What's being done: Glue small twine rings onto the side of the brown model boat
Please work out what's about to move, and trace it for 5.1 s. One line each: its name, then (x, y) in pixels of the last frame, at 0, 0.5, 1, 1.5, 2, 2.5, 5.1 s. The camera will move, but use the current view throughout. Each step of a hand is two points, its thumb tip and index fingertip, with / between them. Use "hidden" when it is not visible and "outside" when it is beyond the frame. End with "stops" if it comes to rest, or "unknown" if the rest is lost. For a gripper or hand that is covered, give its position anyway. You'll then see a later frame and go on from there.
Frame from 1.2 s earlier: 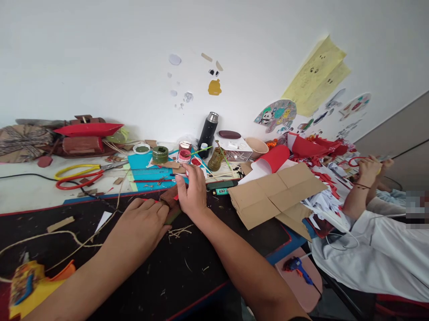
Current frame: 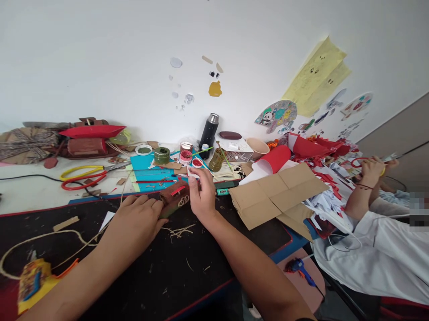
left hand: (161, 216)/(160, 213) (160, 213)/(158, 211) (163, 215)/(162, 212) (159, 213)/(155, 211) (155, 209)/(154, 205) (149, 202)/(152, 196) unknown
right hand: (191, 176)/(186, 172) (184, 211)/(182, 213) (176, 212)/(175, 217) (202, 205)/(200, 215) (198, 220)/(195, 221) (191, 214)/(186, 216) (193, 219)/(188, 223)

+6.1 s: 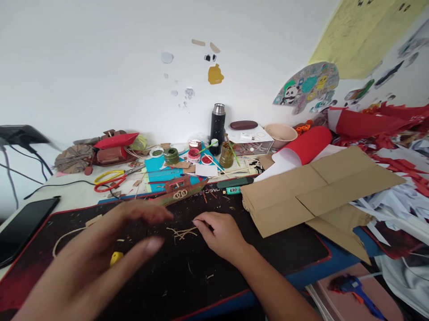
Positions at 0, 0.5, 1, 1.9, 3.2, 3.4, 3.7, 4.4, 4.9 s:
brown model boat: (178, 190) (178, 190) (182, 186) (189, 190) (168, 228) (169, 227) (174, 210) (177, 196) (178, 195)
left hand: (152, 233)/(154, 211) (157, 203)/(160, 198) (165, 202)/(165, 199) (170, 219)/(183, 209) unknown
right hand: (195, 222)/(191, 226) (197, 220)/(193, 224) (195, 220)/(192, 222) (187, 199)/(188, 217) (172, 246)/(196, 250) (177, 241)/(199, 244) (192, 210)/(203, 221) (203, 205)/(200, 199) (204, 198)/(201, 198)

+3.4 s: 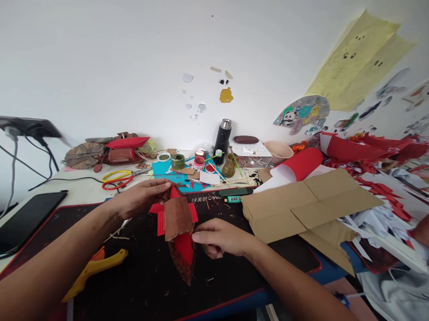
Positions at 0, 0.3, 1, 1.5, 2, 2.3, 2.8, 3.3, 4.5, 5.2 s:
brown model boat: (178, 226) (182, 212) (183, 200) (184, 199) (185, 199) (186, 198) (186, 196) (190, 197) stops
left hand: (176, 181)/(171, 190) (169, 183)/(166, 186) (164, 191)/(158, 192) (165, 194)/(161, 196) (165, 203)/(161, 203) (165, 202)/(161, 204) (162, 201)/(159, 202) (154, 225)/(152, 219) (179, 229)/(180, 234) (172, 232)/(171, 236)
right hand: (188, 238)/(205, 244) (200, 212)/(207, 225) (206, 210)/(204, 204) (207, 204)/(204, 204) (210, 197)/(205, 196) (214, 195)/(210, 195) (214, 202)/(209, 205) (215, 210)/(215, 218) (201, 233)/(200, 234) (210, 226)/(209, 229)

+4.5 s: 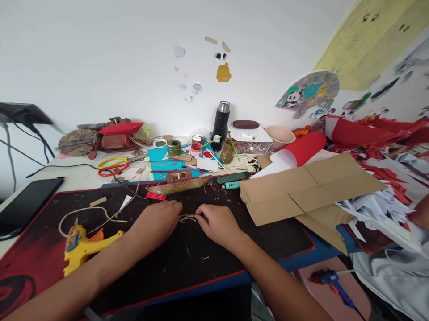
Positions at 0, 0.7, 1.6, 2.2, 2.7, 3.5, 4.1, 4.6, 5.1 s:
short twine piece: (184, 217) (177, 214) (174, 213) (172, 213) (178, 213) (195, 190) (182, 173) (185, 179) (181, 184)
left hand: (176, 213)/(177, 218) (167, 216)/(168, 220) (179, 215)/(180, 215) (165, 207)/(169, 203) (170, 210)/(171, 214) (193, 190)/(190, 194) (185, 177)/(184, 180) (185, 181)/(182, 181) (182, 181)/(180, 183)
right hand: (198, 217)/(196, 218) (206, 210)/(206, 213) (209, 208)/(206, 211) (206, 211)/(203, 214) (207, 211)/(203, 214) (195, 193)/(195, 196) (183, 172)/(185, 178) (188, 177)/(190, 183) (182, 187)/(184, 190)

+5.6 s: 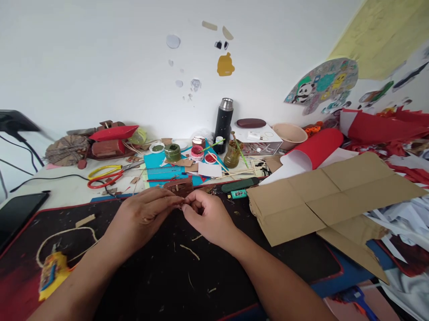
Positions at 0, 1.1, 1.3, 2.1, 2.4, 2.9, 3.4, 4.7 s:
short twine piece: (182, 204) (181, 207) (182, 207) (185, 229) (186, 228) (195, 229) stops
short twine piece: (196, 238) (196, 238) (196, 238) (196, 238) (199, 237) (200, 233) hidden (208, 242)
left hand: (177, 203)/(186, 204) (185, 208)/(178, 211) (185, 207)/(180, 211) (182, 226)/(182, 231) (181, 223)/(182, 228) (188, 221)/(185, 228) (196, 234)/(202, 224) (195, 223)/(191, 231)
right hand: (181, 207)/(183, 209) (179, 203)/(185, 211) (180, 202)/(187, 210) (213, 231)/(213, 235) (210, 236)/(208, 233) (212, 232)/(211, 234) (210, 230)/(213, 233) (201, 223)/(204, 225)

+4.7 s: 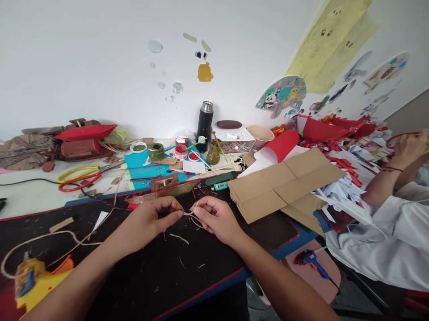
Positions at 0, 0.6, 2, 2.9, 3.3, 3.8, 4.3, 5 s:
short twine piece: (188, 214) (188, 222) hidden (171, 223) (171, 223) (171, 223) (171, 223) hidden
short twine piece: (180, 237) (180, 237) (187, 246) (189, 242) (174, 253) (160, 260) (135, 274) (113, 230)
short twine piece: (197, 222) (200, 227) hidden (173, 241) (173, 241) (173, 241) (173, 241) hidden
long twine length: (39, 236) (39, 236) (39, 236) (77, 242) (91, 244) (66, 229) (67, 201) (74, 194)
yellow hot glue gun: (36, 284) (36, 284) (36, 284) (36, 284) (36, 284) (85, 239) (80, 242) (80, 242)
left hand: (184, 210)/(180, 219) (175, 219)/(173, 227) (177, 251)/(179, 253) (107, 229)/(119, 224) (92, 231)/(89, 236) (88, 199)/(81, 205) (80, 179)/(71, 186) (77, 160)/(78, 158)
right hand: (190, 208)/(192, 212) (202, 228)/(203, 223) (191, 245)/(192, 249) (197, 245)/(202, 248) (186, 258)/(190, 260) (173, 264)/(178, 265) (149, 281)/(152, 281) (122, 237)/(133, 236)

